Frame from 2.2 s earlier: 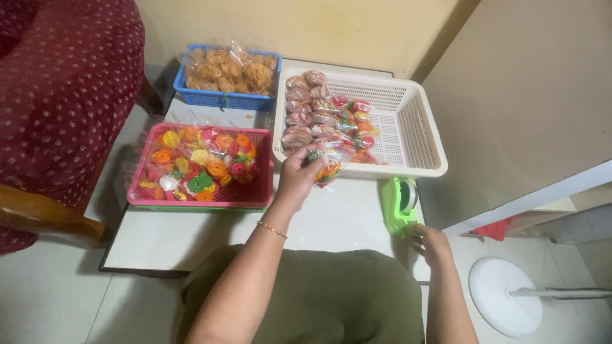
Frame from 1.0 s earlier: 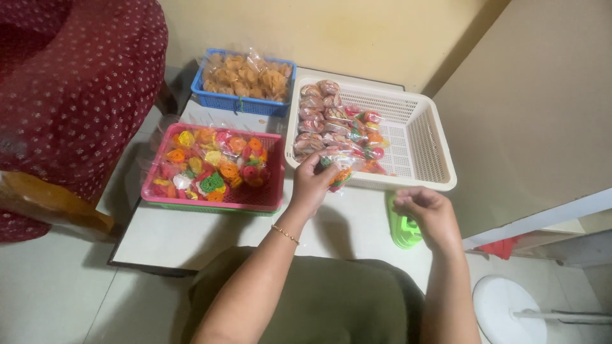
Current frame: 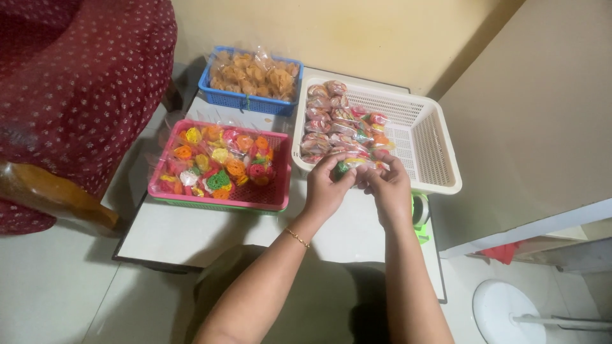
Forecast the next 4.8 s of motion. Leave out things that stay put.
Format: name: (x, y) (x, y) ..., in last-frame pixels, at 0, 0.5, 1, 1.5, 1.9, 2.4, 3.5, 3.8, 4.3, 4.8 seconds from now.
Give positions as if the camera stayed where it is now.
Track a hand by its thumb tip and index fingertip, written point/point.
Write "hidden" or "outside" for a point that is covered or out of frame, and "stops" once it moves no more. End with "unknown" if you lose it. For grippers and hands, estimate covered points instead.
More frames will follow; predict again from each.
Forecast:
clear packet of orange, green and yellow snacks: (360, 169) (354, 166) (347, 169) (336, 176) (335, 172) (348, 164) (350, 166) (344, 167) (343, 163) (400, 152)
left hand: (355, 173)/(354, 158) (351, 168)/(352, 154) (338, 163)/(340, 150) (330, 154)/(331, 154) (325, 148)/(331, 155) (340, 157)/(339, 143) (352, 169)/(344, 157) (338, 159)/(332, 154) (338, 159)/(327, 158) (365, 168)/(365, 160)
right hand: (364, 169)/(376, 154) (355, 168)/(372, 153) (354, 179)/(372, 147) (345, 179)/(342, 164) (336, 184)/(339, 162) (339, 176)/(362, 152) (357, 176)/(357, 161) (354, 174)/(352, 166) (326, 180)/(345, 152) (389, 166)/(399, 147)

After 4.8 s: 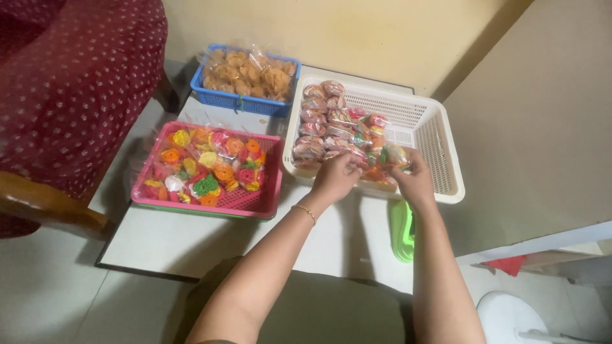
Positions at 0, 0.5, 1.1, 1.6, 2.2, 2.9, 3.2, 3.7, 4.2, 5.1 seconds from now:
clear packet of orange, green and yellow snacks: (396, 159) (373, 166) (353, 171) (359, 169) stops
clear packet of pink, yellow and green snacks: (250, 179) (250, 179) (250, 179) (250, 179) (237, 180) (247, 182) (293, 199) (322, 209) (320, 202) (326, 206)
left hand: (361, 173)/(361, 164) (329, 168)/(335, 168) (326, 173)/(328, 172) (321, 171)/(325, 166) (239, 168)/(245, 167) (268, 158)/(269, 155) (319, 165)/(312, 132) (333, 175)/(335, 173) (328, 166)/(333, 171) (332, 164)/(335, 166)
right hand: (386, 171)/(397, 151) (369, 180)/(372, 164) (357, 185)/(353, 166) (353, 184)/(366, 149) (271, 167)/(260, 151) (294, 167)/(296, 163) (334, 162)/(346, 137) (349, 178)/(346, 175) (342, 188)/(344, 186) (358, 170)/(361, 181)

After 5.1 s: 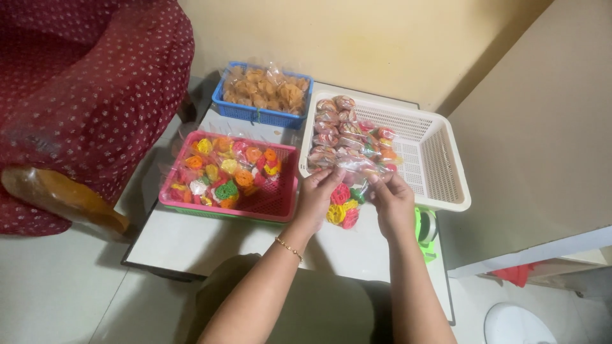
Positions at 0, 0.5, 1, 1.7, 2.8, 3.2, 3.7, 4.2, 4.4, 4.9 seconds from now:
clear packet of pink, yellow and green snacks: (345, 203) (351, 199) (353, 207) (356, 210) (355, 203) (354, 205) (344, 212) (337, 206) stops
left hand: (348, 168)/(349, 170) (353, 178)/(351, 174) (358, 186)/(360, 186) (355, 191)/(359, 188) (353, 183)/(353, 186) (356, 184)/(352, 176) (346, 178)/(348, 175) (342, 175)/(344, 172) (342, 177)/(345, 174) (351, 180)/(349, 172)
right hand: (371, 175)/(374, 185) (376, 175)/(379, 181) (367, 193)/(371, 172) (375, 184)/(373, 181) (359, 188)/(361, 180) (365, 182)/(365, 184) (352, 190)/(351, 185) (347, 197)/(344, 186) (345, 200)/(345, 190) (350, 197)/(350, 191)

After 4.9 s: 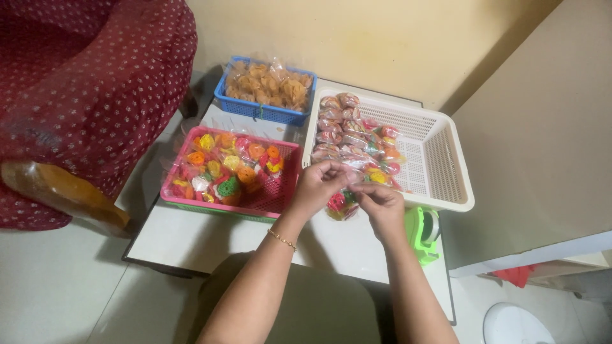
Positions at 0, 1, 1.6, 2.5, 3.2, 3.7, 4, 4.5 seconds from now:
left hand: (355, 178)/(353, 170) (358, 184)/(360, 177) (354, 185)/(359, 182) (352, 183)/(356, 176) (352, 184)/(359, 180) (350, 180)/(356, 176) (348, 178)/(353, 174) (356, 183)/(357, 177)
right hand: (353, 195)/(353, 189) (361, 187)/(366, 179) (366, 188)/(364, 184) (359, 194)/(362, 185) (360, 193)/(362, 186) (360, 186)/(362, 177) (368, 181)/(367, 176) (359, 191)/(363, 184)

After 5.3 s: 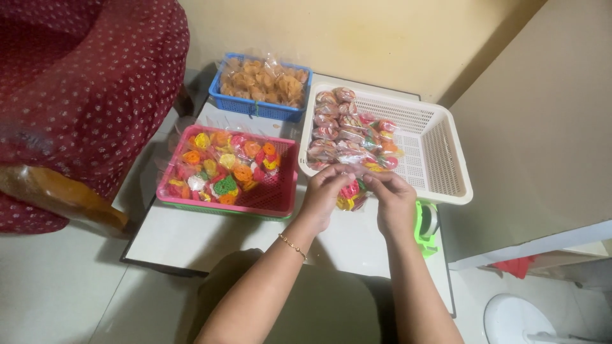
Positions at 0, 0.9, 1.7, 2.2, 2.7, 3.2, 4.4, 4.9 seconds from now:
left hand: (355, 174)/(355, 168) (355, 177)/(355, 176) (364, 183)/(358, 175) (356, 178)/(353, 167) (358, 179)/(356, 166) stops
right hand: (363, 180)/(368, 177) (363, 189)/(361, 185) (361, 186)/(374, 170) (360, 180)/(367, 170) (365, 185)/(371, 165) (458, 215)/(457, 214) (434, 252)/(435, 253) (427, 259)/(435, 257)

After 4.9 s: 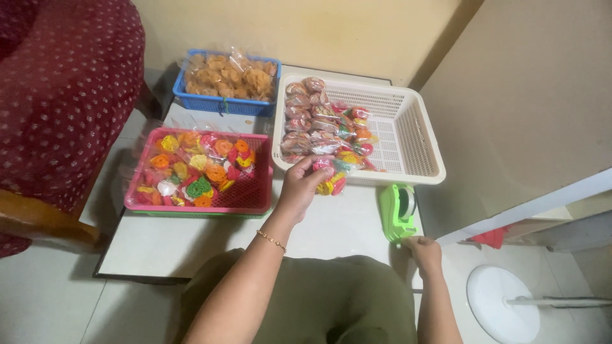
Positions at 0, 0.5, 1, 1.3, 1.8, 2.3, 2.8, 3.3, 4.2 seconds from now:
clear packet of pink, yellow and green snacks: (330, 177) (329, 175) (338, 170) (339, 170) (332, 166) (316, 159) (326, 157) (327, 170) (316, 168)
left hand: (333, 170)/(331, 155) (335, 171)/(331, 155) (337, 174)/(335, 159) (339, 175)/(336, 160) (328, 163)/(325, 149) (311, 153)/(307, 142) (310, 153)/(315, 143) (334, 173)/(324, 156) (327, 171)/(313, 162)
right hand: (406, 243)/(413, 240) (367, 193)/(372, 170) (343, 177)/(364, 149) (344, 172)/(363, 151) (340, 173)/(359, 154) (332, 178)/(327, 171) (317, 171)/(333, 150) (338, 172)/(330, 163) (323, 184)/(325, 172)

